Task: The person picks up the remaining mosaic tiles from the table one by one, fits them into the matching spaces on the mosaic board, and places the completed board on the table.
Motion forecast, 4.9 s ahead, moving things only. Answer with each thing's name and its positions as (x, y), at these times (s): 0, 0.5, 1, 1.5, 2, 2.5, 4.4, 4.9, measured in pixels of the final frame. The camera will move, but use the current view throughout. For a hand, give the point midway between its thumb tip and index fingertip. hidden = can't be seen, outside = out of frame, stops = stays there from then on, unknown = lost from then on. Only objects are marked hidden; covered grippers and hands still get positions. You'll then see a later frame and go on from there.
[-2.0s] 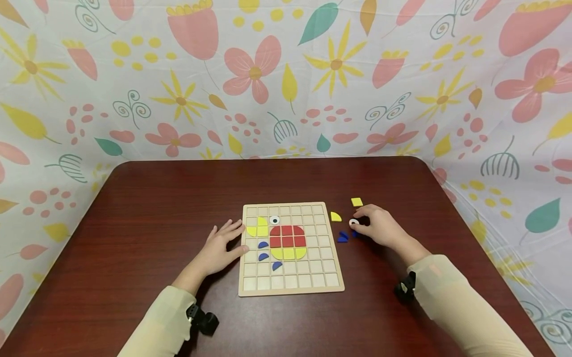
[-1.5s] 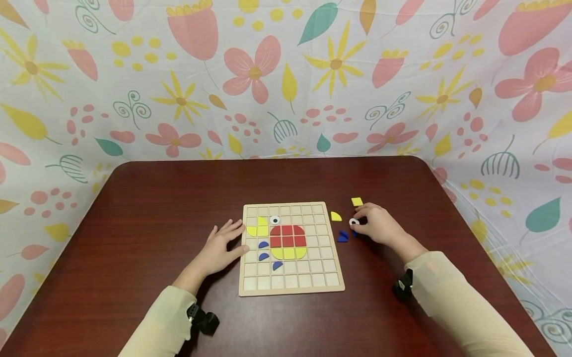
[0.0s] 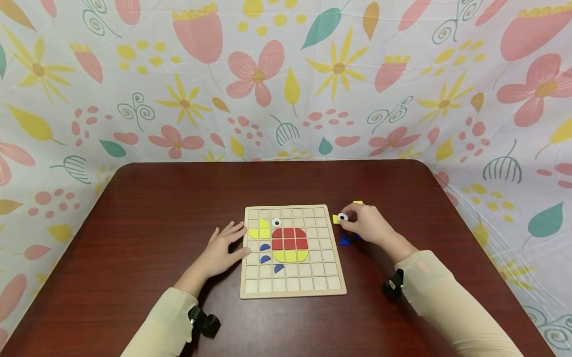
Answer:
round white eye tile: (343, 217) (336, 216) (328, 217) (321, 217) (314, 218) (308, 218) (299, 221) (299, 222)
right hand: (350, 218) (343, 218) (335, 219) (328, 219) (320, 219) (315, 220) (310, 223) (309, 224)

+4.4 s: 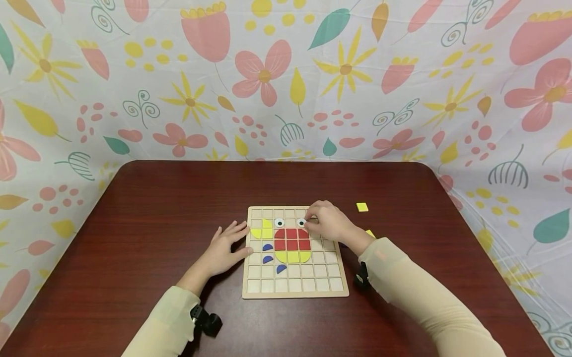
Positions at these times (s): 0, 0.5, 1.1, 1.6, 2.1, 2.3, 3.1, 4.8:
right hand: (314, 224) (313, 225) (314, 224) (320, 221) (329, 220) (333, 220) (348, 219) (349, 219)

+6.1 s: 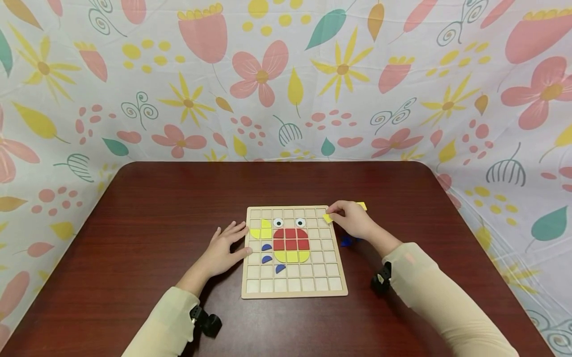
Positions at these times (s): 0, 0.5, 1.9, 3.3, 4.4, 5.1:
yellow quarter-circle tile: (328, 218) (320, 221) (312, 222) stops
right hand: (337, 214) (329, 216) (323, 221) (333, 219) (355, 213) (365, 206)

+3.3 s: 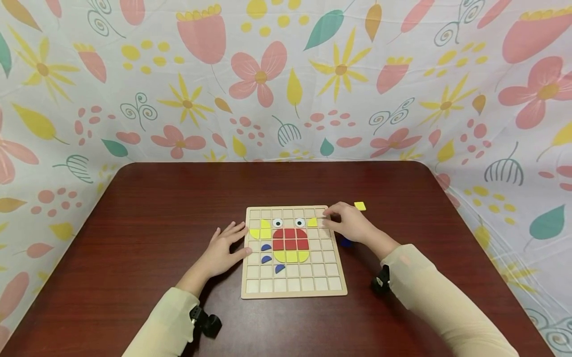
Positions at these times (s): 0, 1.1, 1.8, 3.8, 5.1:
yellow square tile: (360, 206) hidden (360, 207) (355, 206) (342, 216)
right hand: (332, 219) (354, 212) (365, 206) (369, 207) (355, 215)

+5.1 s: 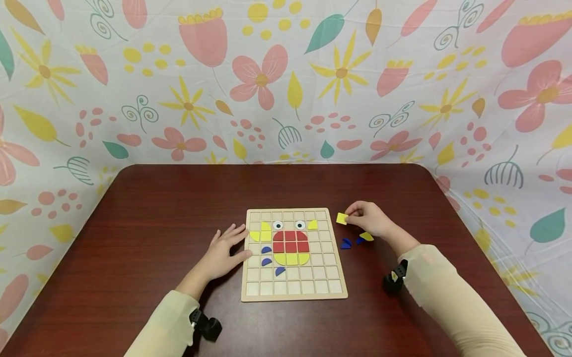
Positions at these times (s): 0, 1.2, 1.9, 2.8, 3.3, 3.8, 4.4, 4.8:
yellow square tile: (342, 218) (329, 227) (323, 231) (317, 234) stops
right hand: (355, 218) (342, 225) (335, 229) (329, 231) (328, 230) (330, 229) (338, 225) (347, 225)

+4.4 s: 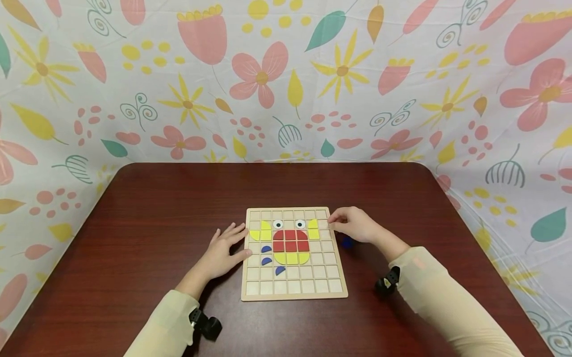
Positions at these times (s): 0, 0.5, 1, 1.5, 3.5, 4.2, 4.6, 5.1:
yellow quarter-circle tile: hidden hidden (366, 236) (366, 236) (368, 233) (357, 230) (351, 229) (341, 231)
right hand: (339, 225) (348, 225) (358, 225) (370, 226) (380, 231) (369, 227) (362, 226) (350, 227)

